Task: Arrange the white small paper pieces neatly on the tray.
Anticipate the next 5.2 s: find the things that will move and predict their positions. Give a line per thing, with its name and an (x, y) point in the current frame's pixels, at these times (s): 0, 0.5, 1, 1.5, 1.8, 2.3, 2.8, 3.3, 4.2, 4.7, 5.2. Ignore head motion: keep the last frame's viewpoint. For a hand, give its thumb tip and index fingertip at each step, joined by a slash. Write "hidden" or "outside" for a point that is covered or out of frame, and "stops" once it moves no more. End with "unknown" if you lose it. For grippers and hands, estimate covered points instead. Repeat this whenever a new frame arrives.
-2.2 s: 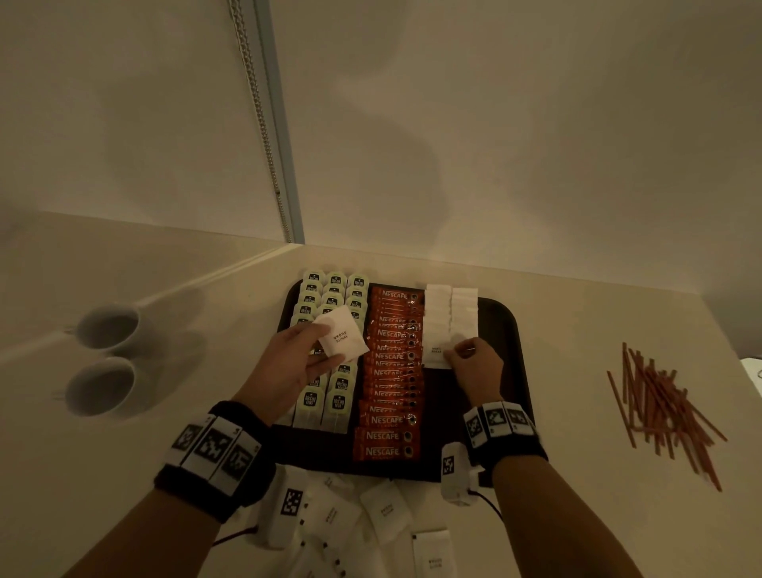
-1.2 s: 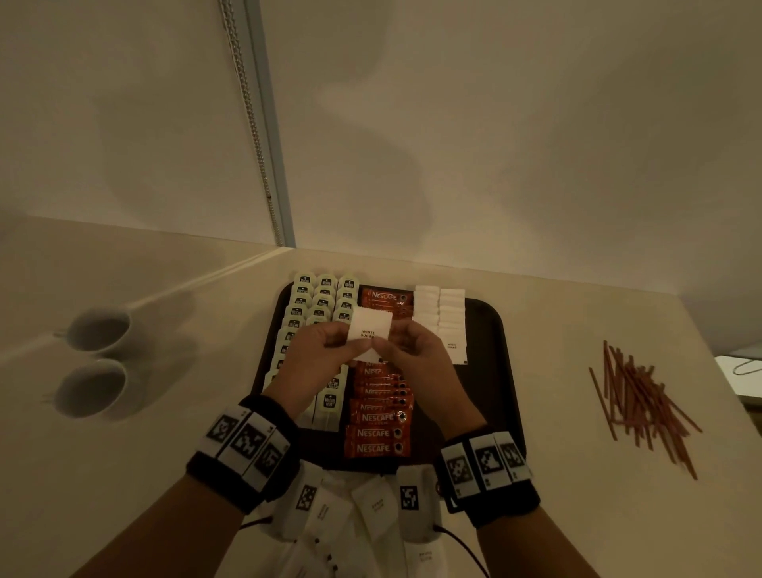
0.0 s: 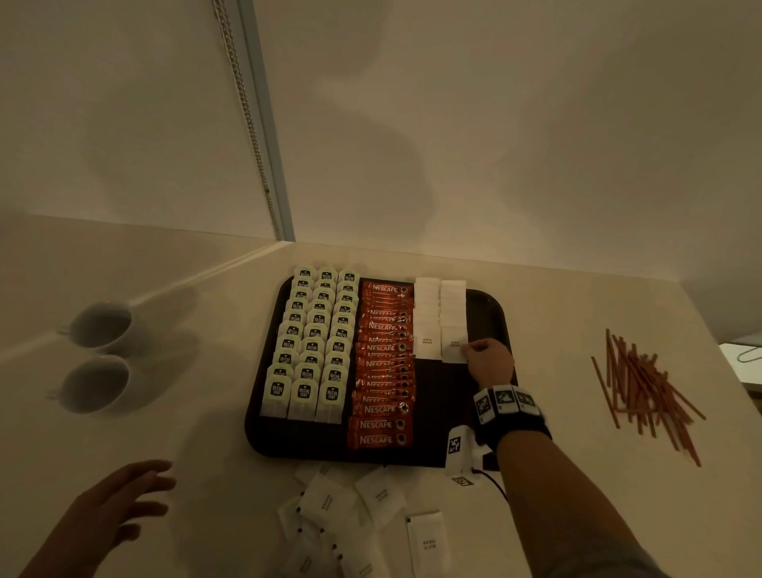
bunch of white sugar packets: hidden (387, 498) (380, 483) (387, 487) (388, 490) (353, 539) (371, 525) (355, 436) (362, 321) (345, 329) (308, 314)
white sugar packet: hidden hidden hidden hidden hidden hidden hidden hidden (386, 320) (386, 326) (457, 350)
left hand: (151, 475)/(169, 474) (112, 525)/(135, 521) outside outside outside outside outside (332, 398)/(373, 388) (371, 306)/(379, 296) (381, 330)/(373, 309) (311, 309)/(331, 298)
right hand: (465, 344)/(472, 348) (384, 517)/(384, 464) (371, 497)/(396, 470) (384, 505)/(412, 469) (381, 511)/(402, 475) outside/(343, 506) (366, 555)/(367, 497) (339, 443)/(324, 387) (403, 318)/(402, 301) (390, 323)/(396, 303) (464, 354)/(463, 339)

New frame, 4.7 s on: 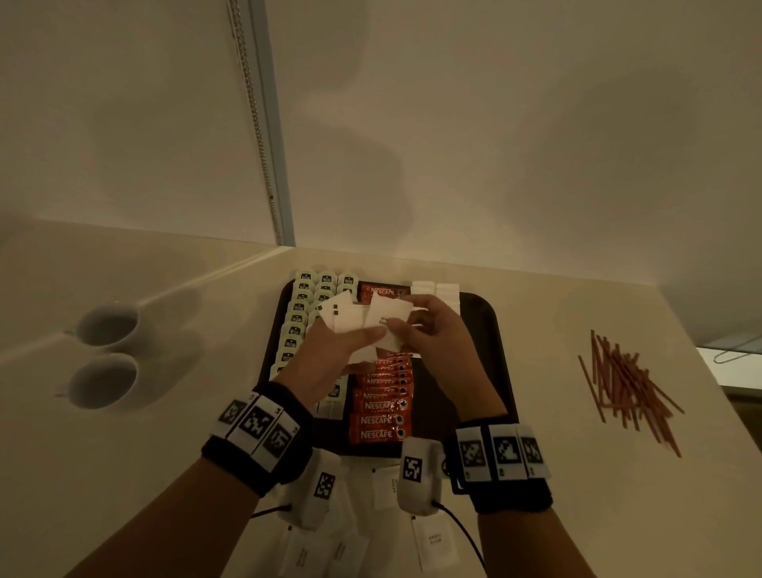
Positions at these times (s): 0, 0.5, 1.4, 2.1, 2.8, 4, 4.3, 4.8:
bunch of white sugar packets: (350, 324) (315, 311) (317, 322) (327, 314) (318, 334) (339, 324) (316, 320) hidden
white sugar packet: (388, 322) (452, 349) (424, 352) (424, 351) (424, 350) hidden hidden hidden
white sugar packet: hidden hidden hidden (380, 321) (452, 337) (451, 350) (451, 350) hidden
white sugar packet: hidden hidden hidden hidden hidden hidden (370, 336) (401, 322)
left hand: (384, 325)/(376, 306) (317, 306)/(336, 296) (316, 313)/(333, 306) (362, 318)/(357, 311) (313, 315)/(338, 319) (352, 320)/(350, 307) (352, 324)/(350, 324) (336, 314)/(348, 323)
right hand: (393, 318)/(398, 300) (459, 351)/(458, 338) (436, 345)/(444, 344) (386, 313)/(386, 300) (460, 338)/(463, 332) (358, 338)/(362, 336) (368, 333)/(369, 318) (409, 333)/(405, 324)

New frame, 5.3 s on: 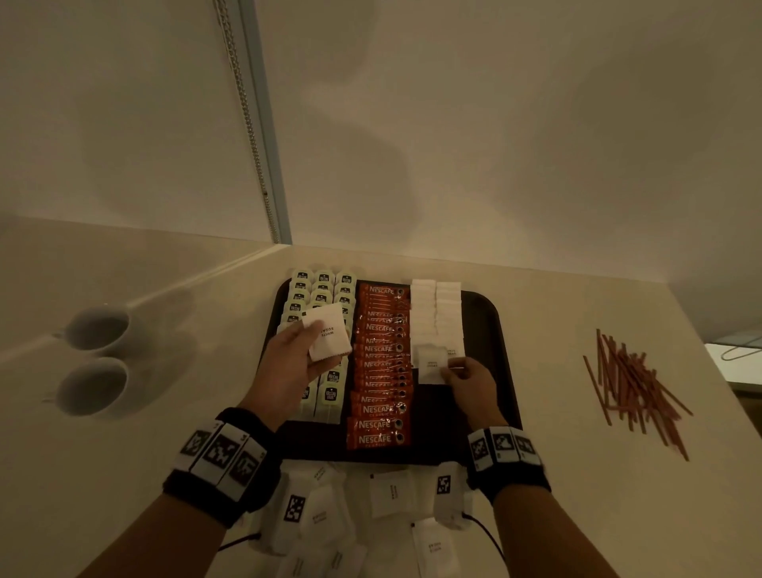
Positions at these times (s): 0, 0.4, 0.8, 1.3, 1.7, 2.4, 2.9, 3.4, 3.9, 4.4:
white sugar packet: (326, 331) (326, 331) (346, 340) (368, 341) (473, 364) (452, 361) stops
bunch of white sugar packets: hidden hidden hidden hidden hidden hidden (429, 543) (395, 504) (388, 502) (387, 520)
left hand: (319, 322)/(324, 314) (306, 314)/(319, 311) (346, 346)/(346, 328) (352, 317)/(346, 304) (268, 407)/(268, 406) (141, 499)/(158, 495) (123, 554)/(140, 551) outside outside outside
right hand: (443, 368)/(446, 363) (437, 362)/(442, 360) (370, 324)/(375, 310) (375, 346)/(370, 334) (480, 365)/(482, 363) (457, 359)/(472, 359) (417, 577)/(430, 500) (392, 522)/(394, 465) (385, 534)/(384, 477) (373, 544)/(385, 510)

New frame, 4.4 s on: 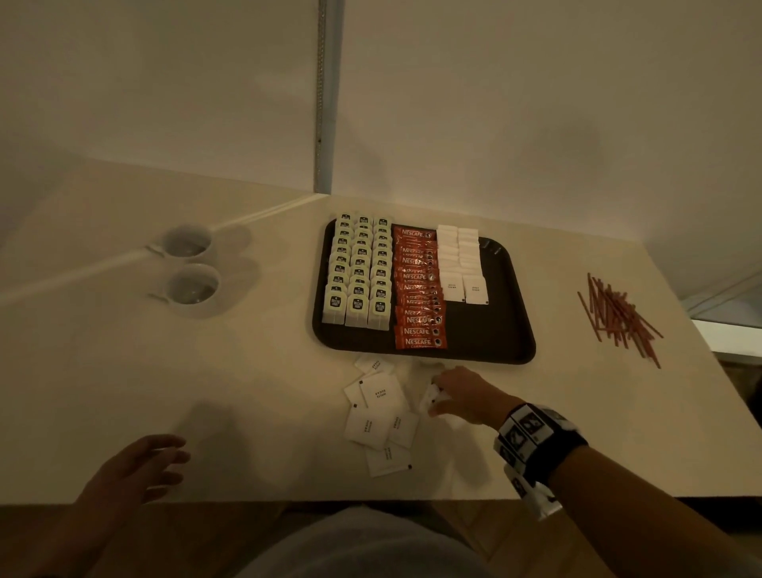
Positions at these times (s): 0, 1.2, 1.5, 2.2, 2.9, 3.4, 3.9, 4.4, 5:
bunch of white sugar packets: (433, 396) (394, 304) (400, 243) (417, 251) (396, 230) (390, 239) (391, 241) (386, 243) (385, 241)
white sugar packet: hidden hidden hidden hidden (444, 234) (485, 244) (470, 294) (457, 292) (457, 290)
left hand: (167, 454)/(183, 449) (338, 307)/(337, 302) (391, 222)/(410, 224) (397, 217)/(420, 226) (423, 231)/(409, 218) (392, 229)/(399, 217) (392, 232)/(394, 222) (386, 234)/(388, 224) (407, 235)/(398, 226)
right hand: (425, 410)/(430, 392) (380, 297)/(383, 261) (388, 230)/(405, 201) (418, 251)/(433, 232) (445, 249)/(446, 228) (489, 257)/(483, 251) (475, 302)/(475, 300) (464, 299)/(466, 296) (422, 250)/(421, 245)

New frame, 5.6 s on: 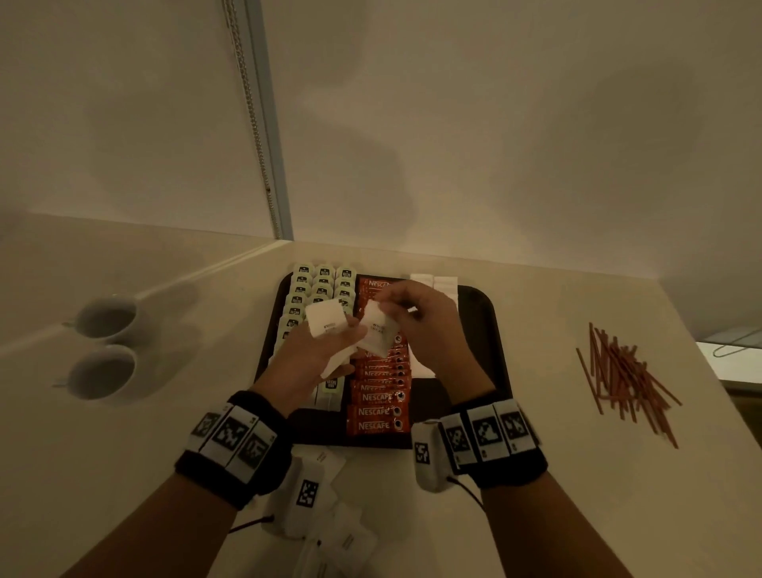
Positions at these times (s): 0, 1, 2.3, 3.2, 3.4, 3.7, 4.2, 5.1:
bunch of white sugar packets: (330, 329) (322, 335) (343, 342) (332, 338) (330, 340) (329, 340) (337, 344) hidden
white sugar packet: (379, 328) (452, 361) hidden hidden hidden hidden hidden hidden
white sugar packet: hidden hidden (389, 326) (440, 368) (429, 375) (424, 371) hidden hidden
left hand: (362, 328)/(357, 316) (318, 322)/(336, 309) (336, 319)/(354, 305) (324, 327)/(335, 319) (322, 326)/(334, 319) (320, 328)/(329, 320) (347, 332)/(345, 324) (331, 324)/(336, 320)
right hand: (385, 302)/(378, 297) (465, 366)/(467, 363) (398, 298)/(391, 289) (451, 373)/(454, 365) (441, 379)/(445, 372) (438, 371)/(443, 367) (363, 324)/(363, 314) (395, 341)/(395, 339)

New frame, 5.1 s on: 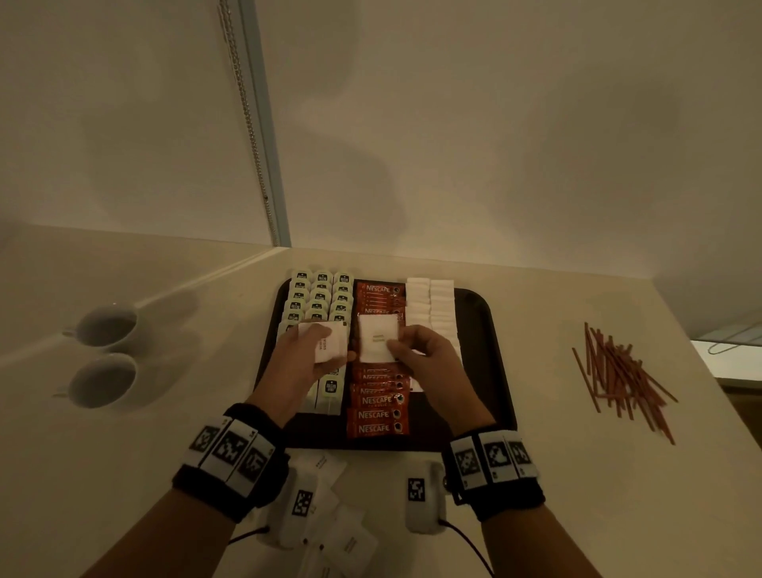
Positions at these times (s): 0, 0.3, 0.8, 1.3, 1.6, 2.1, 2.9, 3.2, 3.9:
white sugar packet: (379, 337) (463, 366) (449, 372) stops
white sugar packet: (326, 342) (323, 336) (344, 339) (358, 342) (354, 354) (441, 382) (419, 380) (419, 390) (419, 390)
bunch of white sugar packets: (336, 530) (336, 530) (336, 530) (336, 530) (336, 530) (336, 530) (336, 530) (306, 532) (314, 542)
left hand: (330, 328)/(335, 324) (319, 330)/(323, 319) (327, 332)/(335, 324) (344, 340)/(344, 328) (345, 335)/(347, 327) (256, 389)/(273, 387) (165, 482)/(182, 479) (278, 518)/(292, 476) (301, 521)/(315, 474)
right hand: (393, 343)/(393, 341) (473, 371)/(474, 368) (460, 375)/(467, 375) (365, 329)/(361, 322) (362, 354)/(360, 349) (452, 386)/(454, 379) (396, 394)/(404, 392) outside/(343, 485) outside/(342, 496)

